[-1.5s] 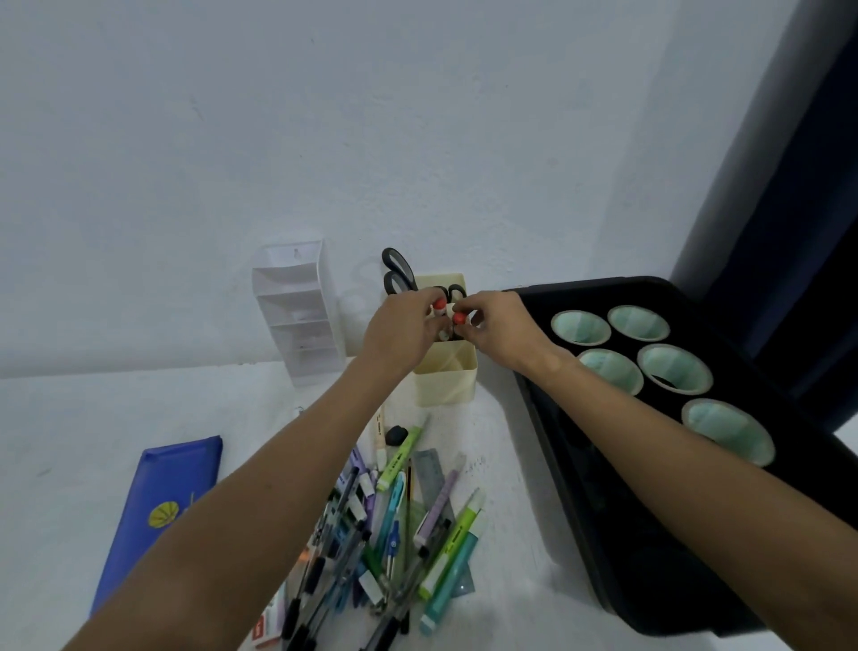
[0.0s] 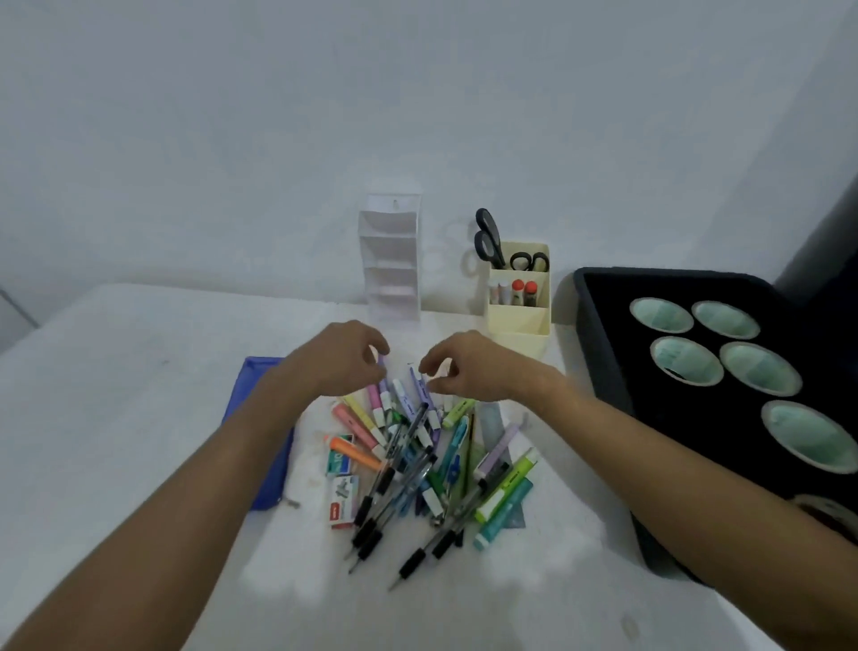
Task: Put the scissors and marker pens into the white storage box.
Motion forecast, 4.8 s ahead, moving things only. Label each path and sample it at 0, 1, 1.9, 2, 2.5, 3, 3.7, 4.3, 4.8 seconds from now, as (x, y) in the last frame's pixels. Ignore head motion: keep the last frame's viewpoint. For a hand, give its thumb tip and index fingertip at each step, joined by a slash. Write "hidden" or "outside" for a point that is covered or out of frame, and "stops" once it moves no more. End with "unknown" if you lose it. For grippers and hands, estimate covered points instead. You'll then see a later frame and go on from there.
clear pen with black grip: (387, 467) (460, 283) (496, 306) (497, 305) (494, 310) (492, 318) stops
clear pen with black grip: (402, 450) (494, 296) (520, 314) (519, 314) (518, 316) (511, 318) stops
clear pen with black grip: (387, 506) (387, 506) (387, 506) (387, 506) (387, 506) (387, 506) (387, 506) (387, 506) (368, 470)
left hand: (384, 367)/(387, 350) (463, 255)/(465, 249) (498, 309)/(510, 303) (499, 307)/(510, 299) (494, 309)/(501, 308) (490, 319)/(496, 312) (424, 439)/(426, 431) (422, 457)/(425, 457) (401, 413)/(398, 415)
right hand: (427, 382)/(419, 365) (534, 277)/(526, 273) (517, 291)/(517, 305) (516, 287)/(513, 303) (510, 306)/(508, 303) (512, 320)/(502, 313) (438, 448)/(450, 441) (416, 469)/(439, 463) (407, 475)/(416, 462)

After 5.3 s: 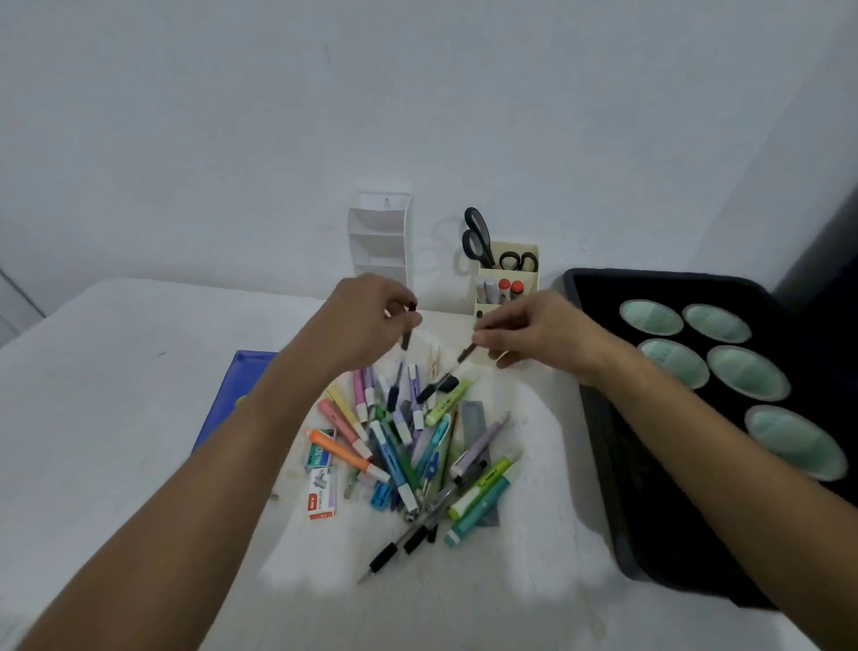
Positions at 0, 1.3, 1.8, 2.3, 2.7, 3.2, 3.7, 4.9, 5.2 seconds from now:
clear pen with black grip: (401, 360) (490, 317) (497, 321) stops
clear pen with black grip: (452, 368) (506, 319) stops
clear pen with black grip: (406, 536) (406, 536) (406, 536) (404, 533) (418, 510) (500, 296) (527, 302) (517, 324) (517, 324)
clear pen with black grip: (440, 509) (440, 509) (440, 509) (441, 509) (445, 502) (524, 323) (548, 302) (529, 320) (527, 321)
left hand: (420, 312)/(417, 304) (493, 324)/(497, 310) (460, 358)/(460, 325) (461, 483)/(457, 467) (452, 445)/(460, 433) (503, 254)/(505, 252) (535, 283)/(535, 279) (499, 319)/(505, 296) (398, 306)/(404, 290)
right hand: (477, 340)/(473, 335) (512, 322)/(507, 310) (496, 369)/(497, 366) (478, 471)/(488, 462) (480, 460)/(480, 452) (555, 288)/(562, 280) (555, 288)/(562, 286) (537, 320)/(531, 312) (454, 316)/(451, 308)

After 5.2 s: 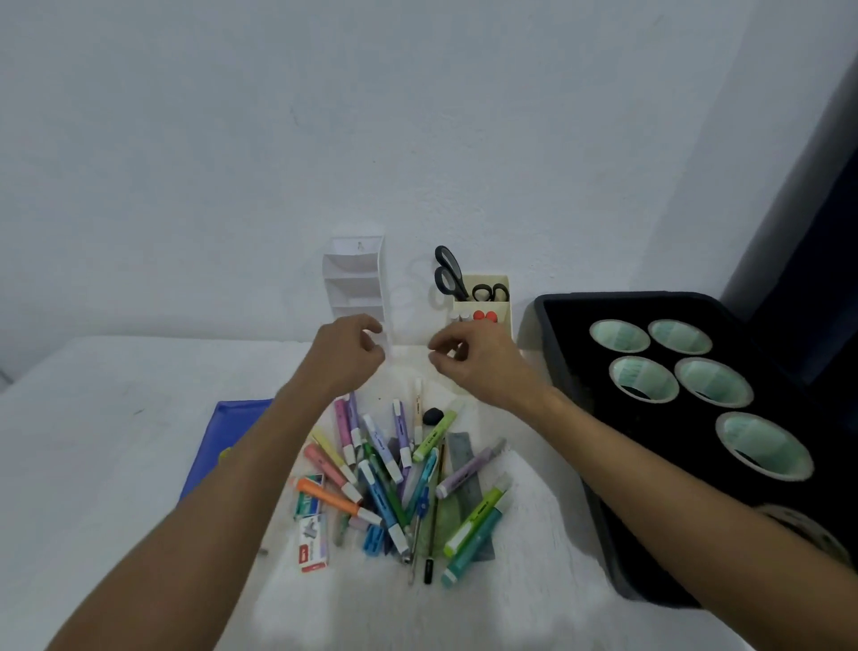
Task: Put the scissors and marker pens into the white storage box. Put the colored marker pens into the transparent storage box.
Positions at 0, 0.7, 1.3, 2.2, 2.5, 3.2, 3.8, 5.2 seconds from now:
pink highlighter: (345, 428) (328, 411) (308, 369) (301, 213) (309, 216) (318, 260) (317, 265) (323, 274)
purple highlighter: (354, 416) (342, 397) (339, 395) (350, 225) (343, 238) (331, 259) (330, 267) (333, 274)
coral highlighter: (331, 472) (331, 472) (331, 472) (331, 472) (331, 472) (331, 472) (331, 472) (332, 447)
left hand: (378, 346)/(382, 329) (338, 428)/(320, 437) (322, 395)/(310, 412) (318, 210)/(319, 232) (320, 221)/(317, 227) (328, 270)/(328, 270) (320, 274)/(323, 263) (302, 469)/(300, 467)
right hand: (432, 353)/(429, 345) (362, 429)/(374, 423) (361, 417)/(370, 413) (382, 224)/(396, 259) (360, 236)/(366, 261) (344, 264)/(348, 276) (345, 269)/(342, 275) (357, 431)/(374, 445)

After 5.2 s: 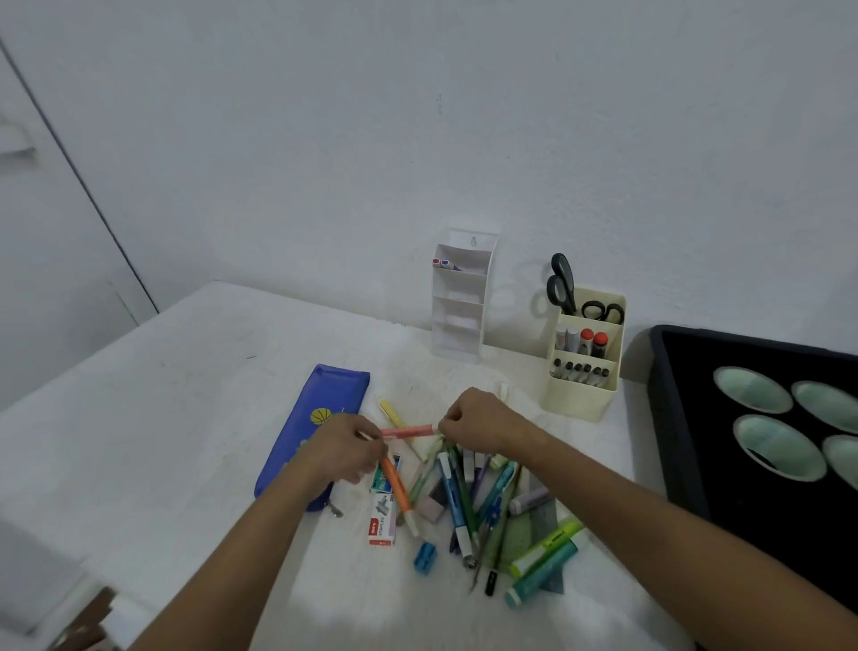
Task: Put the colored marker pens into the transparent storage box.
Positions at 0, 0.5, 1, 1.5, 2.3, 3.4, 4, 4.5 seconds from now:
orange highlighter: (398, 490) (384, 457) (393, 357) (462, 241) (457, 262) stops
coral highlighter: (412, 431) (420, 430) (465, 348) (504, 251) (470, 268) (463, 266) stops
yellow highlighter: (398, 423) (398, 423) (398, 423) (398, 423) (398, 423) (398, 423) (413, 433) (421, 366)
blue highlighter with white cap: (454, 503) (454, 503) (454, 503) (454, 503) (454, 503) (454, 503) (452, 494) (449, 446)
left hand: (385, 445)/(382, 443) (404, 481)/(377, 494) (388, 336)/(386, 338) (453, 221)/(458, 224) (452, 253)/(452, 258) (421, 344)/(424, 331) (413, 450)/(428, 435) (417, 368)/(414, 367)
right hand: (442, 423)/(454, 440) (450, 418)/(448, 420) (500, 341)/(494, 348) (521, 247)/(524, 240) (477, 266)/(455, 273) (459, 360)/(457, 358) (446, 524)/(474, 495) (464, 430)/(481, 435)

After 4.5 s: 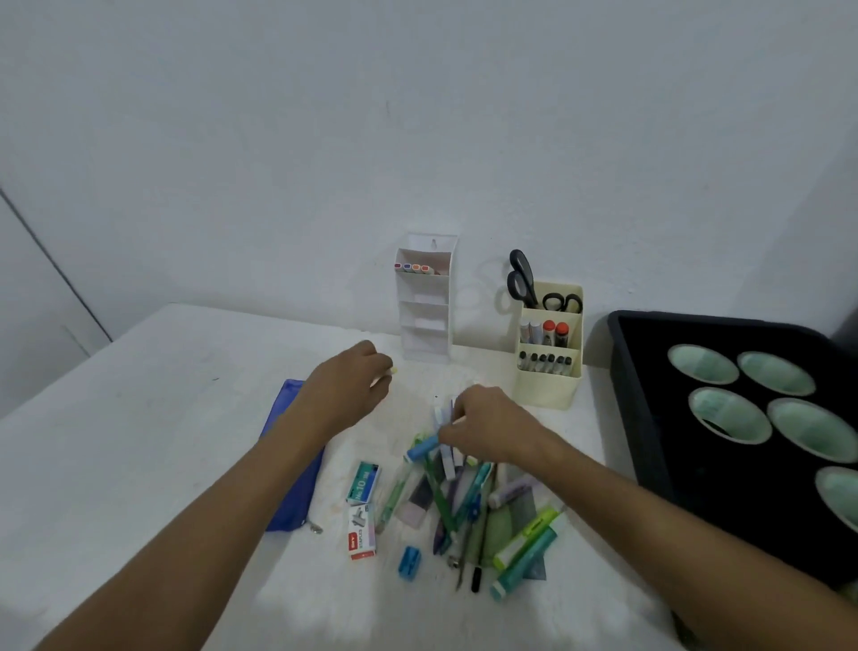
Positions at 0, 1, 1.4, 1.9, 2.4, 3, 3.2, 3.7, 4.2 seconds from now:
yellow highlighter: (390, 370) (398, 287) (400, 292) stops
blue highlighter with white cap: (425, 447) (408, 289) (411, 293) stops
pale lavender highlighter: (441, 423) (441, 423) (441, 423) (441, 423) (441, 423) (441, 428) (444, 425) (410, 335) (415, 276)
violet highlighter with white cap: (456, 432) (456, 432) (456, 432) (456, 432) (456, 432) (458, 427) (459, 427) (465, 359) (444, 277)
left hand: (387, 373)/(384, 372) (391, 286)/(395, 285) (394, 294)/(398, 301) (390, 299)/(393, 288) (426, 402)/(422, 395) (462, 483)/(449, 446) (455, 469)/(444, 455) (406, 334)/(407, 336) (400, 269)/(411, 266)
right hand: (438, 430)/(456, 433) (412, 287)/(407, 297) (417, 293)/(414, 299) (415, 296)/(411, 296) (446, 421)/(441, 411) (457, 471)/(452, 445) (460, 468)/(460, 453) (471, 343)/(466, 368) (445, 274)/(445, 289)

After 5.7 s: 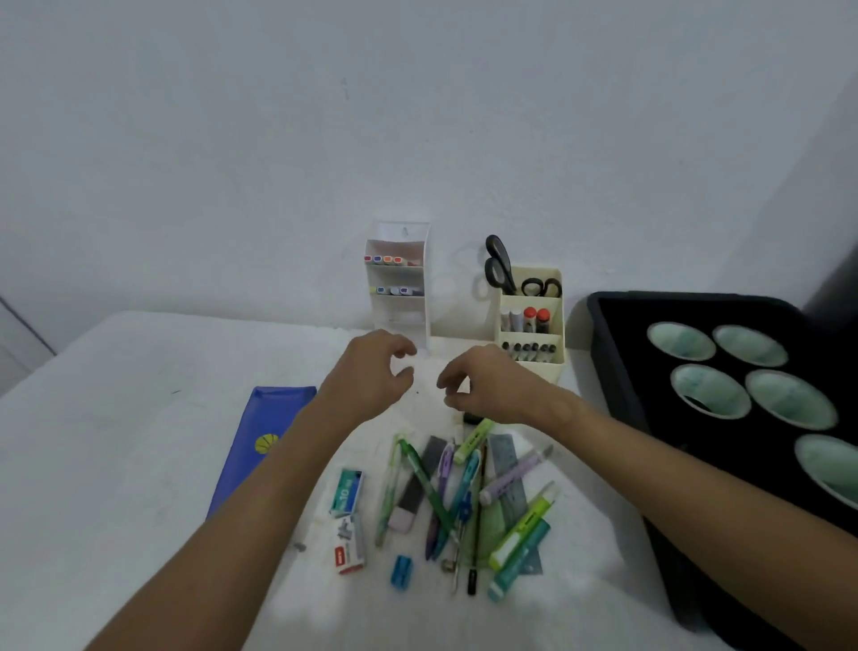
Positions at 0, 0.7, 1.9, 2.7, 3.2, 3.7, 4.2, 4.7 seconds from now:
cream highlighter: hidden (462, 398) (373, 317) (380, 311) (374, 316) (382, 317) stops
pale green highlighter: (473, 440) (475, 437) (437, 319) (394, 315) stops
lilac highlighter with clear cap: (515, 474) (515, 474) (515, 474) (515, 474) (515, 474) (515, 474) (511, 480) (486, 475)
left hand: (410, 364)/(413, 346) (466, 425)/(447, 433) (364, 307)/(358, 302) (374, 308)/(372, 307) (371, 316)/(375, 305) (408, 374)/(408, 359) (541, 453)/(528, 441) (519, 439)/(520, 411)
right hand: (446, 393)/(437, 381) (501, 422)/(476, 413) (444, 321)/(449, 336) (399, 316)/(395, 317) (395, 317)/(389, 315) (447, 392)/(440, 383) (566, 489)/(557, 482) (560, 499)/(550, 487)

